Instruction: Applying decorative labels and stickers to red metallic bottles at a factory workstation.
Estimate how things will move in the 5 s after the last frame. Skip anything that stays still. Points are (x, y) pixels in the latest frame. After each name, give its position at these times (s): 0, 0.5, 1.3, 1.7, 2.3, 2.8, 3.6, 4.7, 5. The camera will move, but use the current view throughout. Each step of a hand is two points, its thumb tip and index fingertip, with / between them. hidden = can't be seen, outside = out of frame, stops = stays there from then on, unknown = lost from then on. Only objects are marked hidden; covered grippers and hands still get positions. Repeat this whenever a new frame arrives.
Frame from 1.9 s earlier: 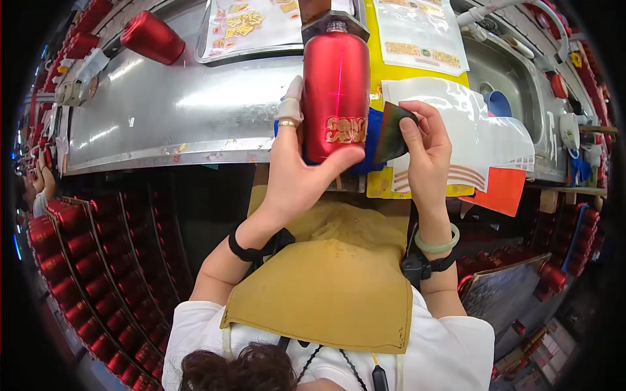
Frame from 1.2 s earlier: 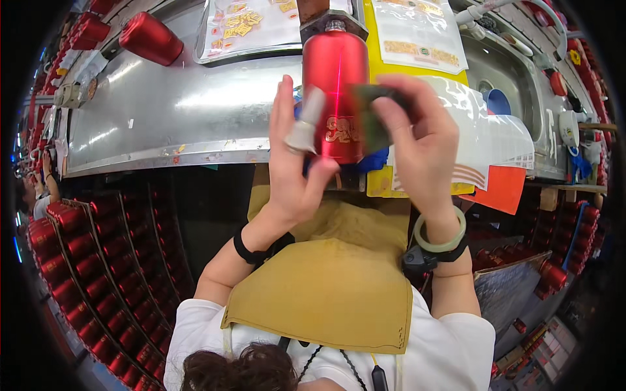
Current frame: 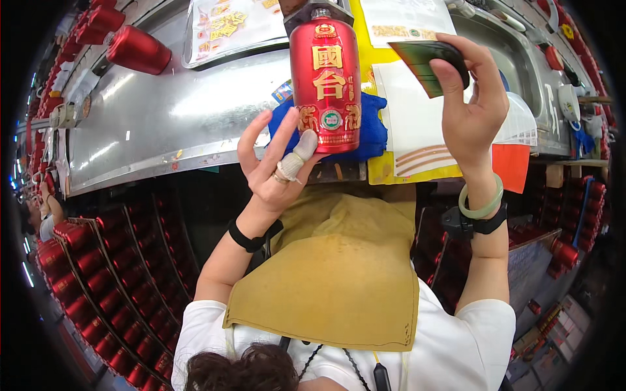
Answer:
dark squeegee card: (428, 65) (330, 174) (335, 127) (337, 105) (352, 77) (315, 141) (438, 138) (392, 152) (397, 152)
thin gold stripe decal: hidden hidden hidden hidden hidden hidden (412, 154) (336, 149) (345, 147)
left hand: (315, 146)/(325, 134) (333, 133)/(308, 87) (325, 142)/(282, 84) (321, 139)/(288, 83) (324, 139)/(289, 83) (336, 138)/(293, 86) (326, 138)/(302, 93) (310, 145)/(290, 98) (327, 143)/(294, 96)
right hand: (424, 61)/(436, 41) (349, 167)/(329, 154) (354, 140)/(344, 134) (350, 104)/(346, 95) (362, 78)/(362, 69) (332, 138)/(325, 128) (417, 146)/(435, 141) (360, 149)/(364, 147) (366, 146)/(372, 145)

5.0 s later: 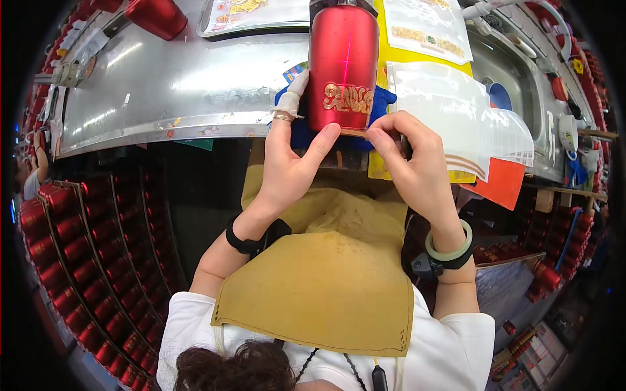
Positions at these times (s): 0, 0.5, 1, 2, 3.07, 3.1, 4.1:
dark squeegee card: (403, 145) (405, 143) (403, 144) (417, 140) (415, 140) stops
left hand: (334, 126)/(307, 76) (334, 124)/(308, 75) (335, 129)/(305, 78) (319, 128)/(316, 119) (323, 128)/(319, 116) (325, 126)/(323, 117) (328, 123)/(330, 113)
right hand: (373, 134)/(378, 135) (376, 132)/(381, 135) (374, 132)/(379, 134) (383, 134)/(391, 135) unknown

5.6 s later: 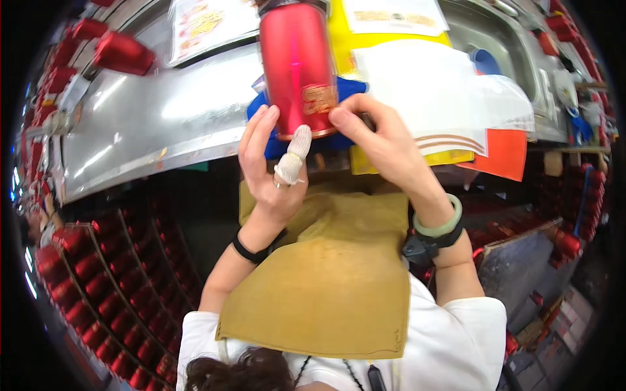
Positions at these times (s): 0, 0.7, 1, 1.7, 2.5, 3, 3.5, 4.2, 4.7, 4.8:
red metallic bottle: (298, 68) (300, 68) (292, 71) (293, 72) (293, 71) (287, 77) (299, 71) stops
dark squeegee card: (368, 121) hidden hidden hidden hidden hidden hidden hidden (349, 42) (350, 42)
thin gold stripe decal: (317, 133) (311, 136) (304, 139) (304, 139) (302, 139) (295, 145) (306, 139) stops
blank white backing sheet: (509, 105) (493, 102) (489, 103) (499, 102) hidden hidden hidden hidden hidden hidden
square gold character decal: hidden hidden hidden hidden (524, 135) (500, 76) (466, 63) (300, 46) (303, 51) (303, 51)
left hand: (307, 140)/(290, 120) (295, 127)/(292, 78) (287, 135)/(302, 86) (287, 133)/(306, 88) (287, 131)/(301, 85) (304, 134)/(246, 69) (319, 131)/(265, 62) (308, 73)/(273, 42) (310, 78)/(272, 40) (310, 78)/(273, 40)
right hand: (331, 116)/(335, 122) (511, 80)/(511, 79) (510, 83)/(508, 84) (535, 105)/(536, 104) (532, 127)/(535, 126) (502, 63)/(505, 64) (440, 12)/(441, 11) (310, 27)/(317, 7) (290, 49)/(317, 17) (293, 47)/(318, 18)

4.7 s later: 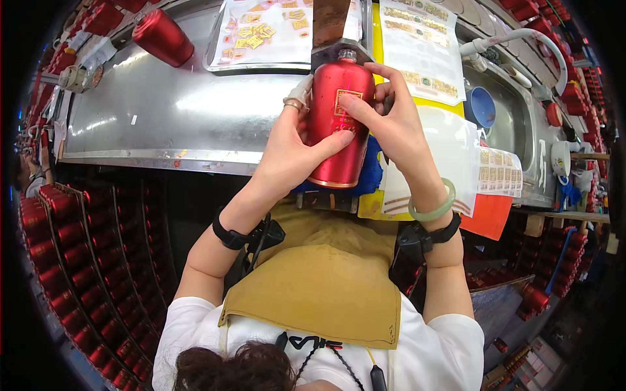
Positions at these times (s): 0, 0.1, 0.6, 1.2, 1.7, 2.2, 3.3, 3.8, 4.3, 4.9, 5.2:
red metallic bottle: (340, 121) (341, 122) (339, 123) (339, 124) (342, 121) (339, 120) (336, 127) (340, 119) (346, 168) (505, 325) (521, 323)
dark squeegee card: (388, 106) (390, 106) (390, 106) (391, 106) (354, 175) (353, 175) (342, 111) (378, 103) (415, 97) hidden hidden
thin gold stripe decal: (333, 184) (332, 184) (331, 185) (331, 185) (320, 183) (319, 183) (330, 189) hidden hidden hidden hidden
square gold character decal: (348, 104) (349, 103) (347, 102) (347, 103) (350, 103) (348, 103) (342, 106) (349, 106) (324, 154) hidden hidden
left hand: (352, 134)/(322, 82) (353, 134)/(324, 83) (338, 119)/(319, 82) (339, 120)/(320, 83) (341, 123)/(320, 83) (340, 123)/(321, 84) (282, 104)/(289, 88) (274, 89)/(308, 91) (356, 178)/(347, 123) (402, 165)/(429, 118) (391, 130)/(413, 96)
right hand: (340, 101)/(366, 71) (342, 99)/(367, 72) (347, 96)/(366, 70) (353, 94)/(367, 71) (357, 157)/(358, 140) (352, 156)/(355, 141) (361, 114)/(354, 101) (360, 158)/(342, 154) (381, 97)/(399, 82) (518, 340)/(516, 340) (532, 330)/(530, 331)

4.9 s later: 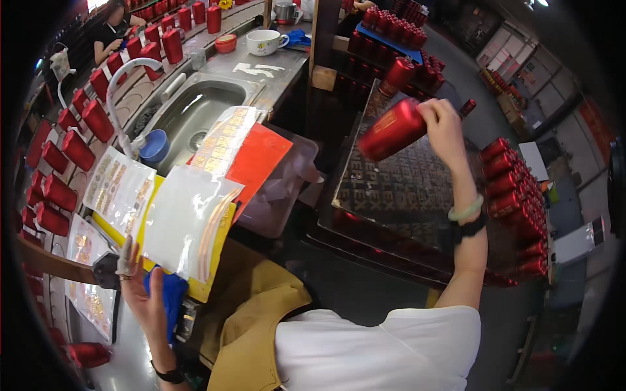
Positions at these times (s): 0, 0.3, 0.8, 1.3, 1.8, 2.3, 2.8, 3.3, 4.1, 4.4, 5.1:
red metallic bottle: (393, 130) (424, 93) (424, 86) hidden hidden hidden hidden hidden hidden hidden hidden
dark squeegee card: hidden hidden hidden hidden (174, 374) (169, 340) (162, 343) (165, 322) (199, 361) (188, 369) (146, 286)
gold-striped decal sheets: hidden hidden hidden hidden hidden hidden (160, 357) (160, 341) (198, 373) (201, 388) (124, 350)
dark-patterned decal sheets: hidden hidden hidden (161, 377) (161, 377) (153, 365) (150, 370) (150, 370) (156, 375) (156, 375) hidden
left hand: (154, 271)/(126, 244) (138, 268)/(120, 246) (154, 286)/(136, 273) (191, 366)/(188, 360) (180, 369)/(180, 377) (172, 366)/(172, 373) (170, 359)/(174, 365) (166, 366)/(164, 371) (209, 387)/(204, 382) outside (145, 374)/(135, 367)
right hand: (418, 106)/(420, 108) (433, 76)/(436, 78) (434, 72)/(441, 73) (137, 203)/(129, 202) (183, 377)/(178, 379) (163, 346)/(165, 347) (158, 353)/(154, 352) (156, 330)/(156, 328) (200, 371)/(201, 368) (201, 378)/(196, 378) (140, 307)/(143, 301)

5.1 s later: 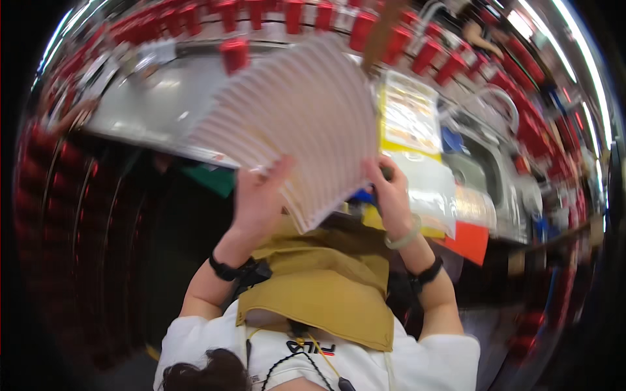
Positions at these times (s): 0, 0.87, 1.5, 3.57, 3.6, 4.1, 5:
dark squeegee card: (385, 172) (346, 164) (314, 159) (404, 121) (402, 117) (409, 114) (422, 108)
gold-striped decal sheets: (293, 132) (481, 192) (469, 157) stops
red metallic bottle: (235, 55) (235, 55) (235, 55) (354, 148) stops
left hand: (285, 161)/(287, 147) (251, 69)/(258, 56) (271, 18)/(268, 8) (362, 146)/(344, 136) (361, 150)/(343, 135) (357, 180)/(336, 130) (356, 191)/(342, 135)
right hand: (362, 163)/(362, 164) (490, 188)/(497, 180) (294, 178)/(287, 162) (382, 121)/(378, 122) (382, 114)/(379, 115) (361, 117)/(356, 114) (406, 102)/(407, 100)

